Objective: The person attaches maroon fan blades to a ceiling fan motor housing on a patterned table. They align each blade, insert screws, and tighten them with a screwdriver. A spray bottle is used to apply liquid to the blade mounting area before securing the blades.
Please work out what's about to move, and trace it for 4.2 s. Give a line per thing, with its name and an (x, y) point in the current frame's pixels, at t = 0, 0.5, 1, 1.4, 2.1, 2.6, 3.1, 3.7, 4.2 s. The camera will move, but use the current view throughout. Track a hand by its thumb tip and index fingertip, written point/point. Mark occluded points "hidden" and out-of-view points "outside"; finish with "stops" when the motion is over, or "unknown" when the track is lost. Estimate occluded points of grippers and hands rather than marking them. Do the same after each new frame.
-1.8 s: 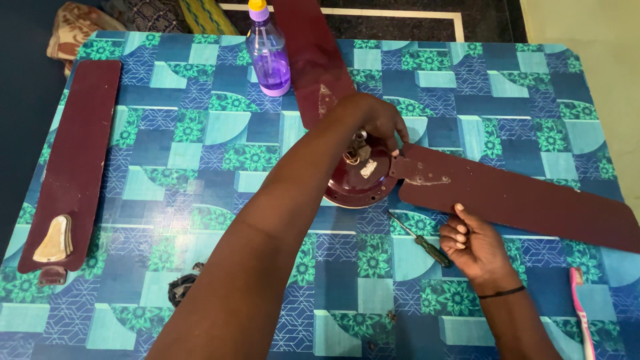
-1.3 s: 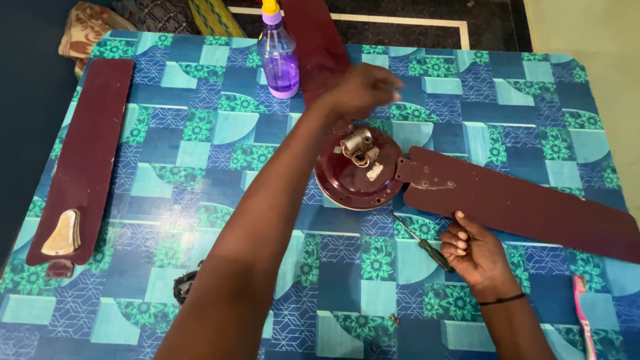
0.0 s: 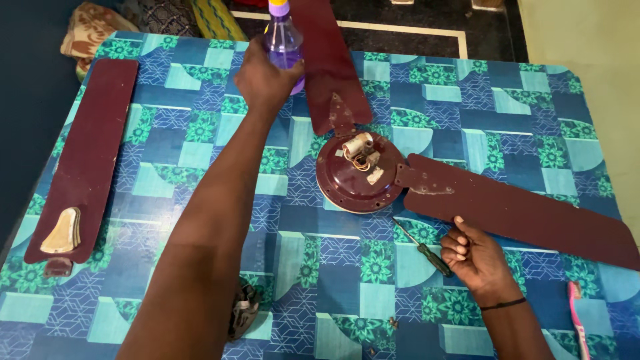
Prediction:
purple spray bottle: (284, 48) (448, 44) (503, 103) stops
maroon fan blade: (516, 211) (521, 214) (527, 215) (523, 216) (530, 213) (535, 211) (534, 206) (530, 204) (522, 191)
fan motor housing with attached blade: (339, 110) (339, 110) (339, 110) (339, 110) (343, 96) (333, 99) (338, 100) (331, 103) (328, 109)
left hand: (301, 65)/(265, 37) (450, 74)/(439, 20) (493, 131)/(480, 91) (478, 132)/(462, 107) (381, 146)/(370, 142) (382, 144)/(369, 137) (384, 146)/(371, 140) (387, 156)/(371, 145) (394, 156)/(390, 156)
right hand: (459, 219)/(462, 228) (457, 222)/(461, 232) (454, 222)/(461, 231) (455, 222)/(462, 231) (464, 222)/(468, 228) (470, 217)/(474, 223) (470, 215)/(470, 219) (465, 213)/(468, 217) (467, 205)/(474, 213)

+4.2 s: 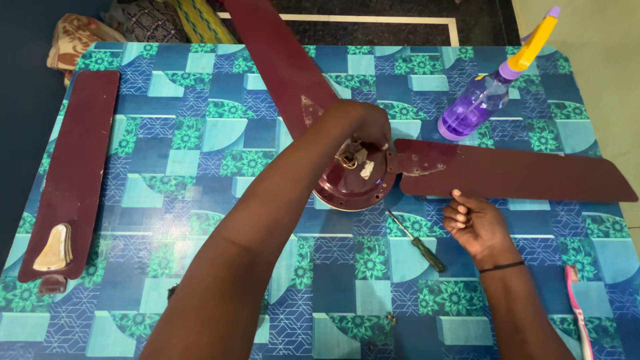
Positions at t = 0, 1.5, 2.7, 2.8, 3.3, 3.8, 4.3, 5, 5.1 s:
fan motor housing with attached blade: (311, 106) (324, 98) stops
left hand: (381, 149)/(378, 148) (389, 159)/(376, 156) (388, 156)/(379, 146) (388, 155)/(379, 146) (380, 151)/(377, 153) (391, 159)/(380, 149) stops
right hand: (457, 193)/(464, 200) (442, 204)/(438, 208) (441, 202)/(436, 205) (441, 202)/(436, 205) (441, 202)/(436, 205) (444, 205)/(440, 209) (443, 203)/(440, 206) (443, 223)/(446, 213) (444, 225)/(446, 216)

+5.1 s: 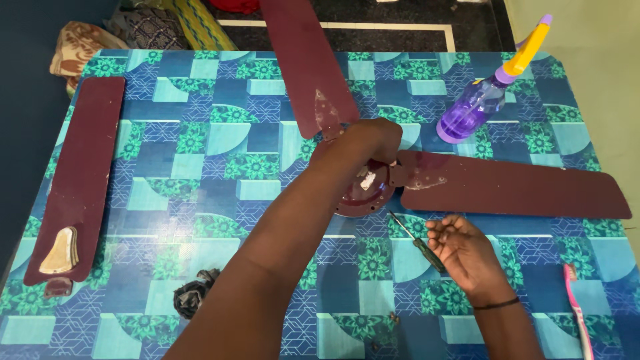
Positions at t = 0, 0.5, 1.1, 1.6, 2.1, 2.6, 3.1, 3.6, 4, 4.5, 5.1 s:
maroon fan blade: (511, 188) (511, 187) (510, 185) (509, 175) (510, 175) (509, 175) (505, 175) (503, 175) stops
right hand: (443, 231)/(444, 222) (429, 224)/(426, 221) (423, 208)/(415, 204) (428, 206)/(421, 201) (426, 207)/(422, 200) (422, 197)/(419, 190) (407, 182)/(404, 175) (397, 183)/(395, 177) (392, 182)/(392, 180) (398, 186)/(394, 179) (394, 182)/(394, 177)

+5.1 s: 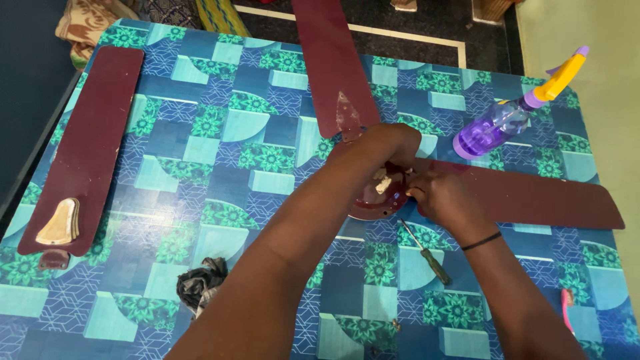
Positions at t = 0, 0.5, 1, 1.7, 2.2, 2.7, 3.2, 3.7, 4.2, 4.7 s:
maroon fan blade: (517, 198) (514, 198) (516, 196) (516, 197) (515, 197) (519, 188) (522, 178) (519, 183) (521, 187) (515, 180)
left hand: (403, 172)/(398, 165) (402, 170)/(398, 162) (401, 167)/(405, 164) (418, 166)/(421, 164) (419, 166)/(422, 166) (424, 171)/(438, 167) (426, 166)/(447, 164) (425, 167)/(445, 164) (426, 168)/(446, 167) (425, 167)/(446, 161)

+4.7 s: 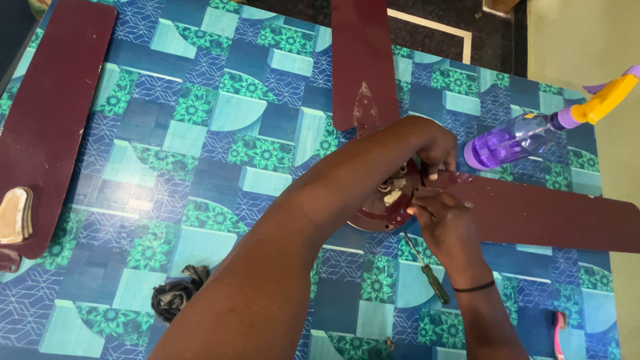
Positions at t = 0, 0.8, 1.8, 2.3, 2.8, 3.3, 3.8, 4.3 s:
maroon fan blade: (532, 213) (526, 212) (524, 212) (523, 212) (523, 212) (524, 212) (518, 211) (518, 212)
left hand: (430, 181)/(452, 175) (429, 181)/(447, 177) (428, 180)/(448, 173) (428, 181)/(449, 172) (428, 181)/(448, 174) (427, 182)/(445, 179) (427, 182)/(441, 180) (425, 182)/(441, 181)
right hand: (412, 210)/(416, 202) (413, 210)/(419, 204) (414, 210)/(420, 205) (415, 210)/(417, 201) (416, 212)/(419, 201) (418, 195)/(421, 183) stops

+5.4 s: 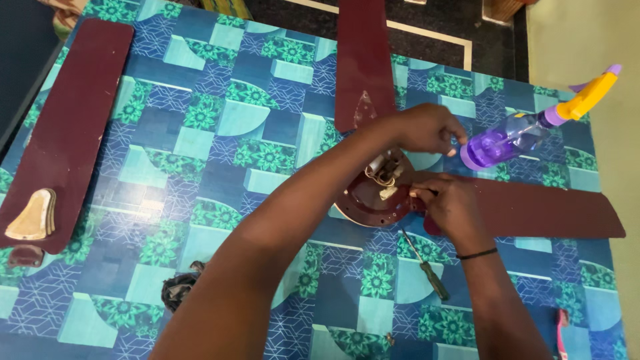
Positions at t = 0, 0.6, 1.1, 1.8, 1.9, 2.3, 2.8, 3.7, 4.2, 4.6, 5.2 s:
maroon fan blade: (520, 210) (523, 213) (524, 218) (524, 217) (523, 218) (523, 216) (522, 217) (531, 241) (532, 253) stops
left hand: (451, 155)/(464, 141) (416, 185)/(412, 179) (416, 184)/(412, 181) (422, 188)/(415, 187) (423, 189)/(416, 187) (419, 185)/(414, 185) (414, 185)/(411, 184) (411, 187)/(409, 184) (415, 196)/(411, 188) (413, 204)/(412, 195) (418, 211)/(412, 195)
right hand: (415, 191)/(416, 184) (423, 196)/(418, 187) (422, 195)/(421, 190) (424, 192)/(425, 187) (423, 192)/(423, 187) (488, 212)/(492, 209) (506, 229)/(505, 224) (498, 251)/(506, 243) (497, 257)/(505, 250) stops

